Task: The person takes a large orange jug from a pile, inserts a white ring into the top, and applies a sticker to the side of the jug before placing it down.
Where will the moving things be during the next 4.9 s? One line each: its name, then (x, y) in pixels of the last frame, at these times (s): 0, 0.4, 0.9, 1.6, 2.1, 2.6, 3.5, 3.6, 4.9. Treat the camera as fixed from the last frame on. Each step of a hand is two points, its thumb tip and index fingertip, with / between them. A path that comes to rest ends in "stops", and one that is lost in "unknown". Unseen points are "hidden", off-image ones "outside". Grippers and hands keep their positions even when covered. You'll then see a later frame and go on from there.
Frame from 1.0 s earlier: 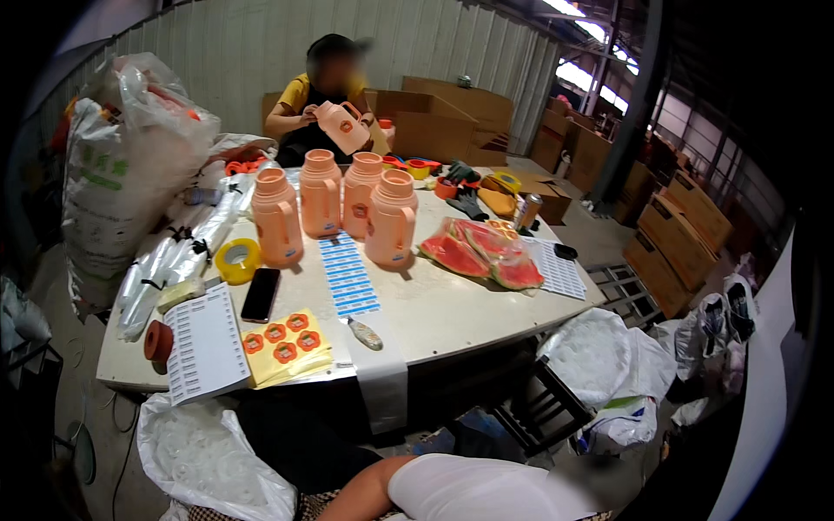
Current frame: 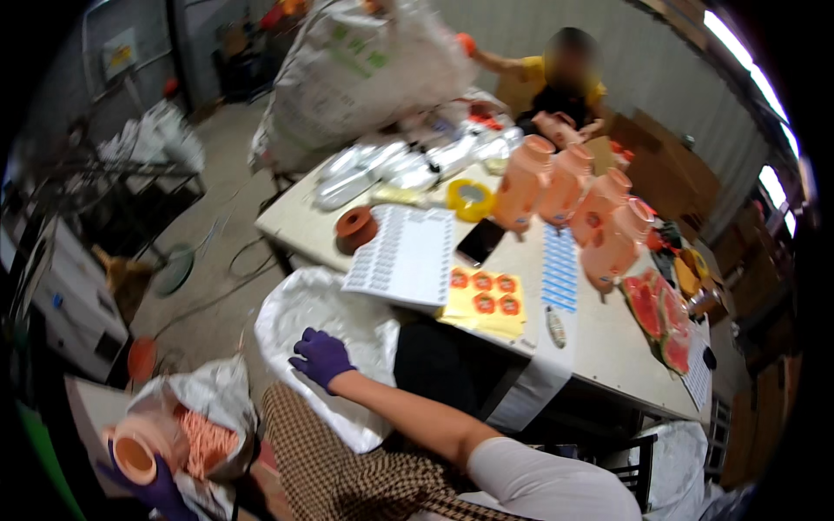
large orange jug: (146, 445) (220, 469) (255, 480) (267, 473) (268, 439) (360, 417) (366, 413) (367, 414) (355, 445)
small blue sticker: hidden hidden hidden hidden hidden (550, 302) (452, 343) (447, 344) hidden
small knife with wrapped handle: (555, 327) (555, 327) (555, 327) (555, 327) (555, 327) (555, 327) (555, 327) (555, 327) (532, 330)
left hand: (152, 448)/(106, 449) (221, 473)/(167, 461) (283, 496)/(216, 465) (302, 492)/(238, 458) (327, 489)/(305, 467) (359, 453)/(391, 453) (389, 479)/(422, 473) (387, 476)/(421, 472) (312, 385)/(318, 370)
right hand: (297, 368)/(303, 358) (306, 349)/(312, 348) (265, 491)/(256, 486) (273, 483)/(268, 480) (409, 435)/(390, 420) (548, 311)/(552, 300) (479, 324)/(480, 319) (455, 334)/(456, 329) (508, 352)/(515, 336)

